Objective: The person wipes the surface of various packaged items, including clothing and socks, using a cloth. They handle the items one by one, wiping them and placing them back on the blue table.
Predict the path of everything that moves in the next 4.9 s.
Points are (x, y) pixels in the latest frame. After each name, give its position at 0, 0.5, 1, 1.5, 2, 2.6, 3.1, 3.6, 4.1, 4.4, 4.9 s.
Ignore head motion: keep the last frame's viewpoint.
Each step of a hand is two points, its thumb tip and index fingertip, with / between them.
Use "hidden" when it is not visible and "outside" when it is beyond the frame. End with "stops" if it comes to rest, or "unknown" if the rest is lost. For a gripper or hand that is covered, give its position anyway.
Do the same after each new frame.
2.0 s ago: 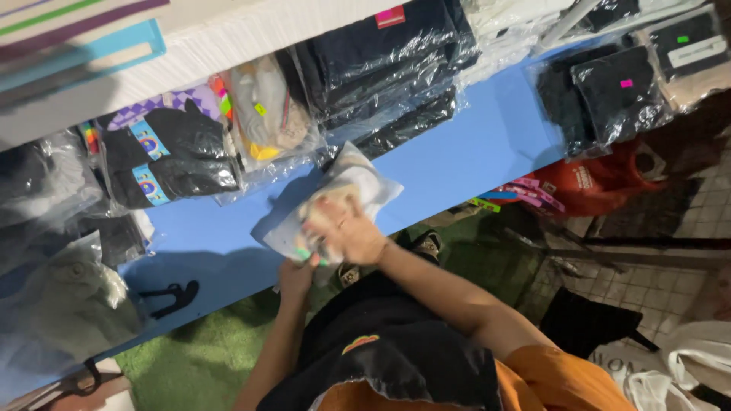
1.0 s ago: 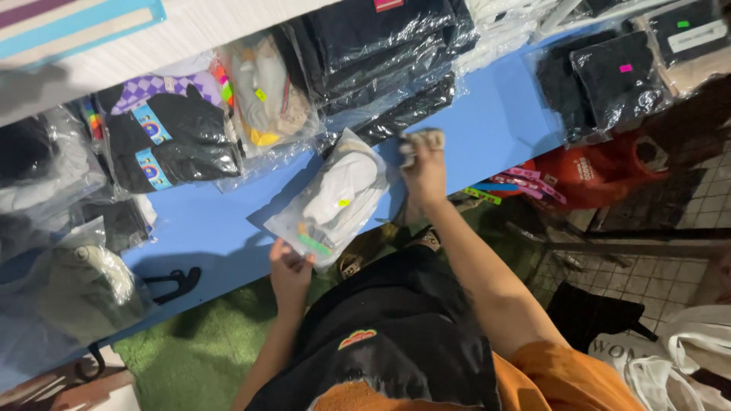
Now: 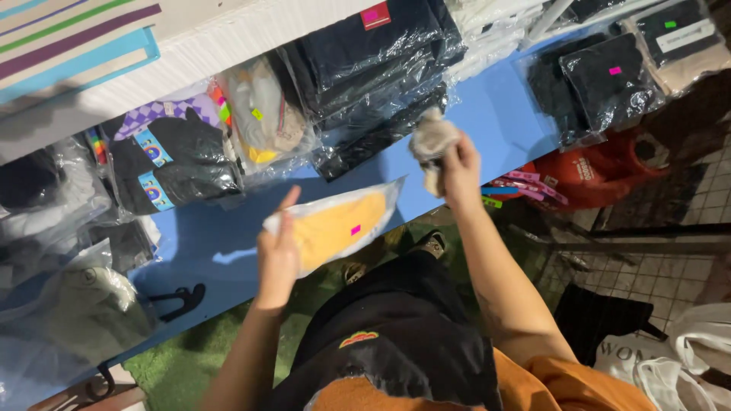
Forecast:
beige cloth: (433, 145) (292, 234) (360, 174) (359, 190) (401, 126) (521, 81) (499, 74) (454, 95) (381, 80) (428, 42) (380, 73)
flat pack of yellow and white socks: (337, 226) (347, 213) (323, 223) (340, 216) (388, 162) (493, 86) (687, 41) stops
bulky pack of grey and yellow socks: (264, 114) (264, 114) (264, 114) (264, 114) (264, 114) (264, 114) (265, 103) (296, 122) (374, 149) (390, 132) (357, 116)
left hand: (287, 211)/(296, 195) (281, 227)/(298, 211) (266, 226)/(309, 216) (296, 218)/(322, 206) (340, 137)/(366, 141) (345, 101)/(337, 96) (260, 111)/(268, 116) (265, 151)/(268, 131) (346, 135)/(359, 123) (314, 142)/(337, 125) (324, 107)/(341, 94)
right hand: (443, 142)/(435, 135) (304, 249)/(279, 218) (376, 180)/(371, 156) (366, 207)/(359, 177) (402, 141)/(397, 121) (524, 77)/(527, 74) (554, 73)/(528, 49) (480, 101)/(448, 76) (386, 96)/(368, 77) (441, 49)/(434, 38) (378, 95)/(373, 92)

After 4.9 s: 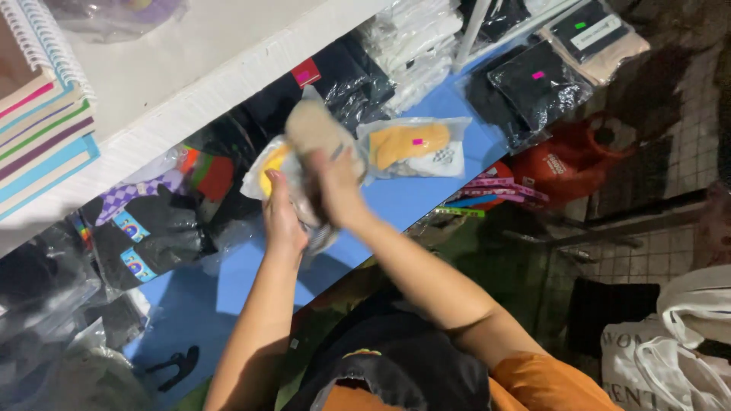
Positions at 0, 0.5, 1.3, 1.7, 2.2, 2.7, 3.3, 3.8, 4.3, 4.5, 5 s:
beige cloth: (318, 135) (383, 94) (388, 146) (442, 132) (419, 132) (514, 100) (428, 125) (475, 127) (340, 161) (368, 149) (448, 124)
bulky pack of grey and yellow socks: (295, 183) (344, 141) (350, 89) (414, 64) (392, 55) (366, 151) (344, 152) (353, 168) (341, 199) (343, 181) (300, 135)
left hand: (270, 174)/(288, 157) (303, 137)/(323, 120) (286, 121)/(324, 90) (376, 193)/(384, 145) (376, 154)/(394, 124) (347, 159)/(337, 129) (322, 157)/(317, 136) (322, 161)/(321, 146) (324, 161)/(336, 147) (306, 146)/(328, 139) (223, 130)/(252, 109)
right hand: (318, 156)/(317, 151) (388, 85)/(386, 88) (399, 142)/(380, 115) (413, 133)/(421, 104) (394, 139)/(407, 101) (561, 106)/(515, 78) (478, 100)/(455, 108) (474, 124)/(458, 101) (355, 140)/(359, 139) (378, 125)/(379, 135) (440, 76)/(412, 85)

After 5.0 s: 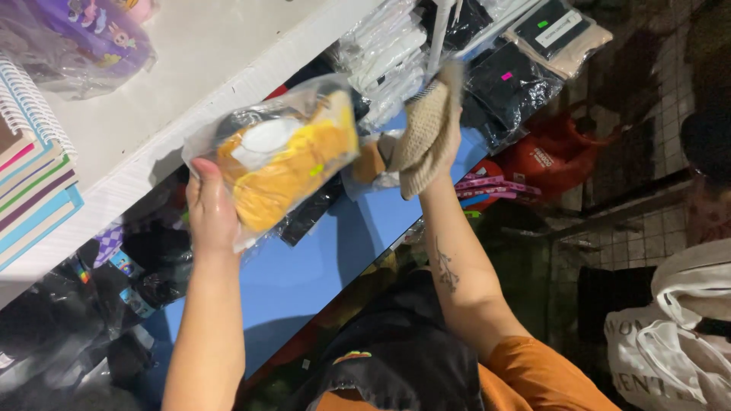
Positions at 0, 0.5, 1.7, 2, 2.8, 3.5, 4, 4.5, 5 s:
beige cloth: (427, 131) (326, 133) (404, 169) (436, 136) (335, 225) (238, 239) (237, 239) (272, 253) (290, 236)
bulky pack of grey and yellow socks: (280, 156) (315, 178) (361, 191) (336, 199) stops
pack of black and purple checkered socks: (137, 272) (137, 272) (137, 272) (143, 271) (188, 263) (249, 289) (252, 306) (297, 290) (307, 287)
left hand: (206, 157)/(235, 134) (290, 163)/(311, 145) (209, 225)/(196, 213) (156, 248)/(113, 253) (171, 260)/(184, 253) (248, 269)/(239, 251) (275, 288)/(261, 264) (278, 271)/(281, 264) (299, 273)/(293, 268)
right hand: (414, 87)/(389, 97) (331, 140)/(346, 102) (411, 176)/(404, 155) (421, 141)/(427, 128) (358, 178)/(323, 188) (236, 280)/(191, 254) (225, 255)/(203, 222) (250, 273)/(232, 249) (272, 252)/(264, 225)

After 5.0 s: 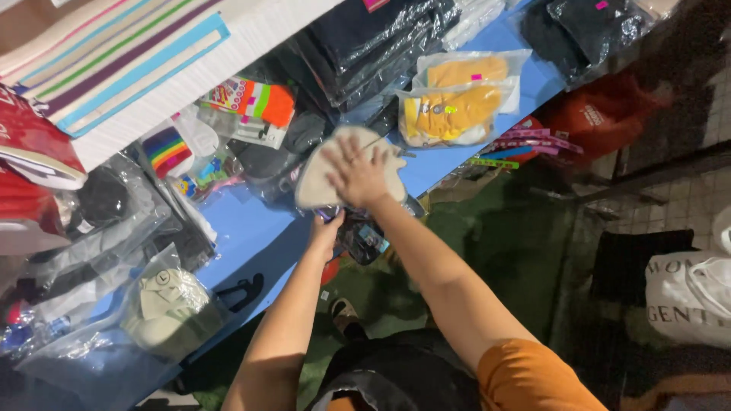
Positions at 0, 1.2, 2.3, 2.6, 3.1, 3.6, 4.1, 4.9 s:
beige cloth: (345, 169) (428, 179) (318, 161) (321, 210) (349, 149) (331, 235) (407, 152) (514, 74)
pack of black and purple checkered socks: (363, 217) (400, 173) (343, 183) (341, 186) (336, 201) (346, 191) (363, 139) (464, 82)
left hand: (343, 211)/(336, 207) (367, 197)/(370, 211) (304, 218)/(297, 213) (300, 218)/(296, 212) (299, 217)/(294, 215) (299, 219)/(295, 215) (317, 157)/(309, 145) (279, 133)/(269, 128)
right hand: (326, 182)/(321, 155) (417, 194)/(429, 181) (307, 200)/(299, 178) (334, 202)/(319, 192) (337, 167)/(336, 137) (338, 275)/(317, 239) (390, 175)/(394, 164) (496, 90)/(514, 85)

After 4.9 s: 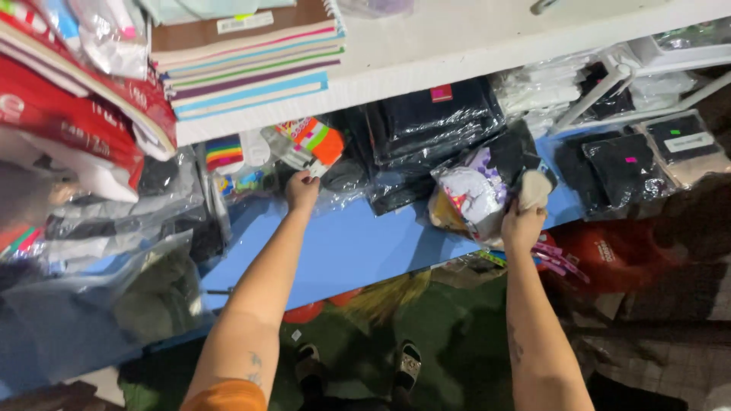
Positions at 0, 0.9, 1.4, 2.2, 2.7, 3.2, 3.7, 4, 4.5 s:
beige cloth: (533, 191) (435, 268) (321, 265) (353, 238) (356, 263) (357, 311) (444, 278) (347, 245) (364, 254)
pack of black and purple checkered socks: (491, 186) (468, 173) stops
pack of orange striped socks: (308, 140) (339, 194) (341, 242) (326, 260) (366, 234) (347, 255) (363, 233) (369, 236) (351, 247)
left hand: (320, 177)/(313, 170) (310, 225)/(315, 219) (304, 297)/(300, 286) (320, 261)/(315, 232) (373, 231)/(373, 212) (372, 219)/(369, 212) (335, 257)/(338, 252) (322, 281)/(326, 265) (324, 288)/(321, 266)
right hand: (516, 199)/(532, 200) (450, 272)/(451, 259) (297, 286)/(298, 266) (330, 245)/(328, 224) (311, 287)/(304, 265) (370, 305)/(361, 296) (457, 280)/(453, 268) (341, 263)/(352, 241) (355, 247)/(355, 222)

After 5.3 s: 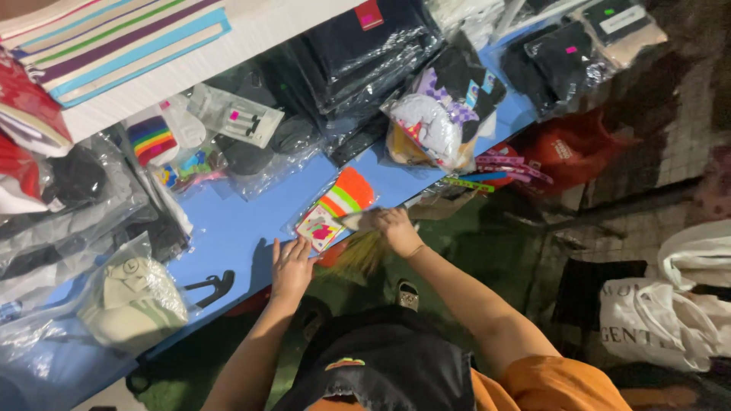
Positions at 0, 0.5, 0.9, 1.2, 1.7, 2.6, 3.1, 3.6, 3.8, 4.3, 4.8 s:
beige cloth: (360, 220) (387, 260) (373, 220) (424, 142) (417, 163) (299, 207) (334, 174) (370, 164) (385, 185) (291, 221) (335, 174)
pack of orange striped socks: (335, 210) (323, 226) (354, 180) (415, 70) (432, 59) stops
slim pack of white socks: (236, 116) (236, 116) (236, 116) (230, 107) (241, 96) (322, 205) (312, 218) (318, 206) (315, 208) (315, 205) (307, 219)
left hand: (312, 260)/(307, 243) (303, 272)/(308, 263) (292, 172)/(275, 152) (261, 128)/(232, 123) (259, 109)/(246, 118) (303, 262)/(282, 240) (313, 254)/(282, 231) (318, 250)/(294, 223) (317, 258)/(308, 229) (287, 254)/(271, 223) (300, 253)/(279, 230)
right hand: (380, 231)/(371, 217) (343, 266)/(332, 238) (376, 189)/(379, 188) (446, 74)/(442, 81) (429, 162)/(430, 144) (292, 257)/(284, 227) (333, 201)/(327, 173) (372, 185)/(366, 170) (394, 172)/(407, 167) (294, 225)/(300, 206) (341, 184)/(337, 171)

